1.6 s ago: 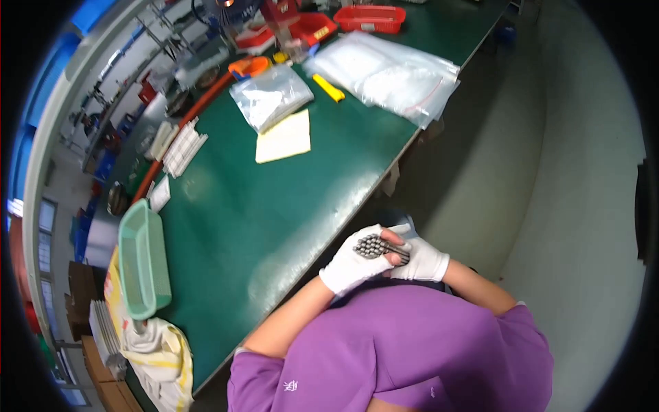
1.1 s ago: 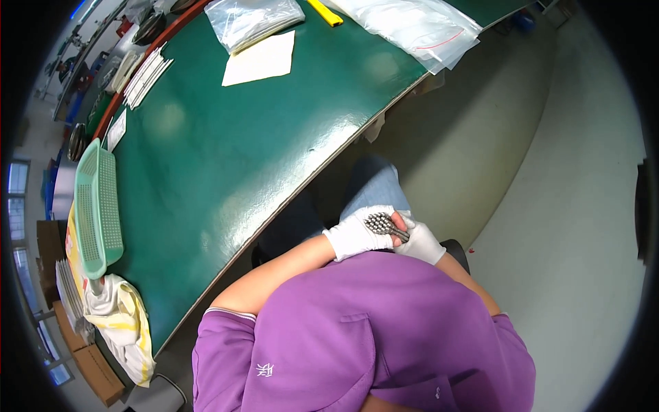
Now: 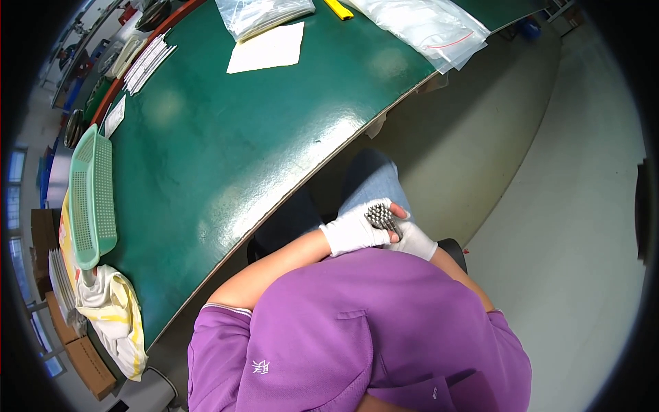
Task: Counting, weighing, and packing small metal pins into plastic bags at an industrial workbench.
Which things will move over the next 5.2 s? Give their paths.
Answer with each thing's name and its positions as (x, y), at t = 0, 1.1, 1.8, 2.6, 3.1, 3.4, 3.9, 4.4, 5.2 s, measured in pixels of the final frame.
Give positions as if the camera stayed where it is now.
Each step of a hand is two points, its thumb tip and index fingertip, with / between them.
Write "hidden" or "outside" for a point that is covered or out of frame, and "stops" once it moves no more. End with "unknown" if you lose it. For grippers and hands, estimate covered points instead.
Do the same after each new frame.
bundle of metal pins: (380, 217) (243, 98) (252, 66) (358, 29) (335, 41) (339, 39) (359, 35) (363, 33) (332, 62)
clear zip bag of metal pins: (265, 13) (265, 13) (265, 13) (265, 13) (260, 12) (272, 5) (275, 19) (283, 24) (289, 25)
left hand: (395, 240)/(403, 219) (285, 103)/(278, 80) (284, 103)/(276, 82) (211, 37)/(219, 39) (228, 8)/(220, 4) (238, 25)/(230, 23) (265, 49)/(260, 55) (284, 64)/(281, 54) (295, 79)/(296, 34)
right hand: (376, 240)/(371, 224) (236, 128)/(225, 112) (227, 81)/(240, 67) (317, 53)/(326, 46) (313, 61)/(320, 57) (316, 59)/(324, 55) (324, 55)/(332, 49) (330, 52)/(332, 23) (360, 73)/(344, 47)

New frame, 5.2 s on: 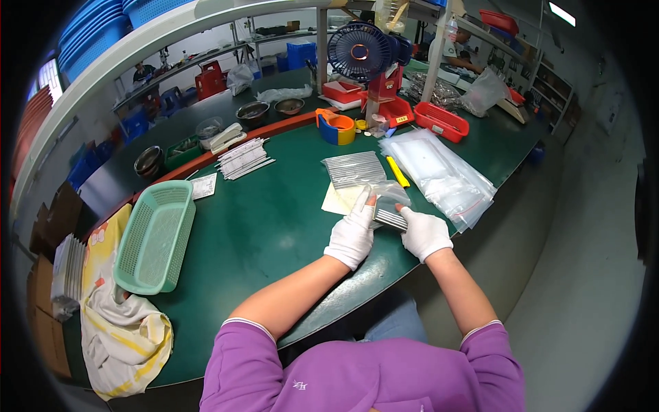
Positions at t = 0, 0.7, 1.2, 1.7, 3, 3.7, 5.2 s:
bundle of metal pins: (390, 218) (393, 225) (390, 205) (384, 205) (379, 197) (375, 198) hidden
left hand: (364, 226)/(374, 194) (375, 224)/(386, 198) (389, 230)/(391, 208) (391, 237)/(385, 215) (376, 230)/(376, 225) (377, 231)/(378, 224) (364, 233)/(363, 224)
right hand: (408, 229)/(400, 209) (389, 205)/(380, 206) (393, 202)/(386, 203) (393, 211)/(388, 213) (374, 225)/(389, 196) (383, 231)/(376, 216) (391, 228)/(390, 215)

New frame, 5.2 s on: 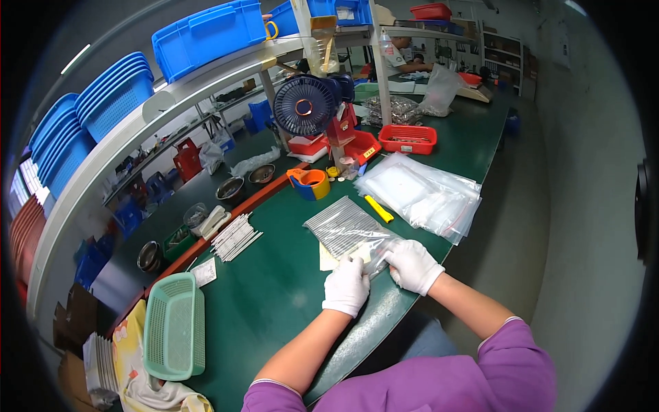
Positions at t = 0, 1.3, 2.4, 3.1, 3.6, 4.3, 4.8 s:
clear zip bag of metal pins: (351, 235) (328, 180) (336, 234) (339, 231) (354, 248) (344, 249) (336, 250)
left hand: (363, 275)/(359, 267) (331, 248)/(305, 233) (317, 244)/(303, 233) (298, 238)/(295, 237) (236, 254)/(226, 242) (235, 258)/(238, 235) (229, 252)/(225, 250)
right hand: (387, 263)/(383, 251) (329, 159)/(333, 155) (374, 228)/(376, 224) (413, 261)/(411, 256) (390, 278)/(389, 275) unknown

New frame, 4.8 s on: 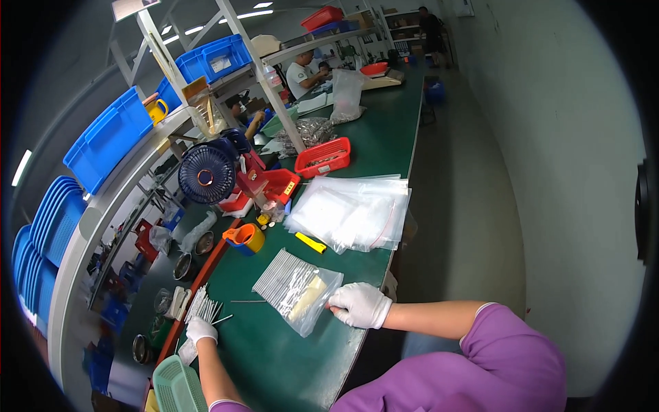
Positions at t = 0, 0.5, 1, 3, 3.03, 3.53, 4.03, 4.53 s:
clear zip bag of metal pins: (297, 290) (289, 294) (295, 287) (275, 313) (275, 313) (275, 313) hidden hidden
handful of long metal pins: (200, 310) (180, 320) (241, 337) (474, 150) (475, 142) (447, 106) (424, 94) (402, 77)
small bunch of metal pins: hidden hidden hidden hidden hidden (457, 95) (448, 79) (426, 70)
left hand: (203, 326)/(200, 326) (198, 317)/(196, 319) (252, 326)/(253, 329) (485, 174)/(487, 181) (488, 162)/(491, 168) (456, 120)/(455, 119) (432, 104)/(431, 104) (409, 83)/(409, 86)
right hand: (335, 310)/(335, 307) (335, 307)/(335, 305) (334, 310)/(333, 306) (470, 161)/(467, 172) (475, 154)/(473, 163) (454, 110)/(451, 110) (449, 84)/(448, 86) (424, 76)/(423, 79)

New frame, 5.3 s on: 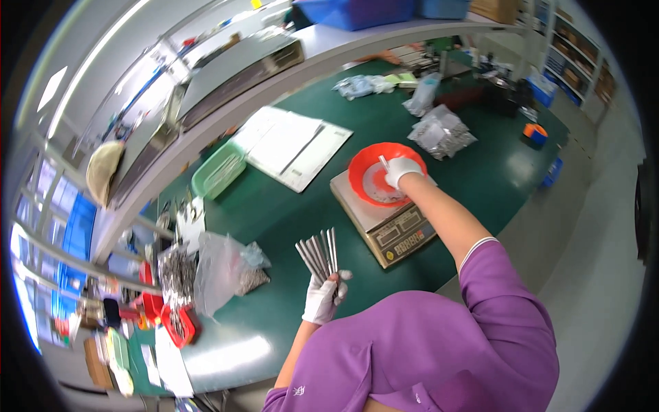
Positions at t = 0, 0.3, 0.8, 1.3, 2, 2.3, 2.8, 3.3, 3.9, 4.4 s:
handful of long metal pins: (321, 259) (331, 247) (350, 230) (359, 227) (354, 225) (350, 223) (352, 224) (340, 244) (353, 272) (320, 291)
small bunch of metal pins: (386, 168) (381, 177) (386, 174) (385, 172) (380, 189) (388, 171) (386, 183) stops
left hand: (332, 273)/(336, 270) (347, 257)/(347, 253) (369, 235)/(369, 231) (375, 232)/(372, 229) (368, 232)/(369, 228) (366, 227)/(367, 226) (363, 232)/(368, 229) (356, 247)/(361, 249) (362, 279)/(375, 281) (330, 296)/(342, 300)
right hand: (391, 175)/(393, 173) (383, 180)/(380, 174) (376, 169)/(377, 172) (366, 206)/(363, 211) (368, 190)/(368, 184) (362, 194)/(362, 199) (366, 193)/(366, 192) (373, 175)/(377, 173) (380, 183)/(391, 173) (382, 178)/(392, 164)

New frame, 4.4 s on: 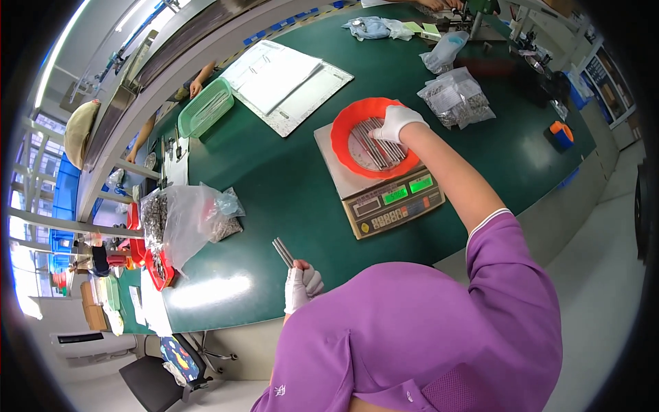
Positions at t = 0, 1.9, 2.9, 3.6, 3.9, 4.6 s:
handful of long metal pins: (284, 253) (272, 252) (288, 238) (286, 244) (290, 238) (302, 237)
small bunch of metal pins: (378, 145) (361, 140) (430, 220) (402, 229) (423, 224) (413, 228)
left hand: (294, 260)/(305, 266) (283, 255)/(293, 264) (295, 243)/(305, 254) (295, 246)/(304, 257) (300, 242)/(309, 253) (311, 242)/(319, 254)
right hand: (373, 136)/(390, 121) (376, 151)/(375, 143) (430, 226)/(428, 211) (414, 234)/(406, 211) (425, 230)/(422, 210) (421, 232)/(415, 215)

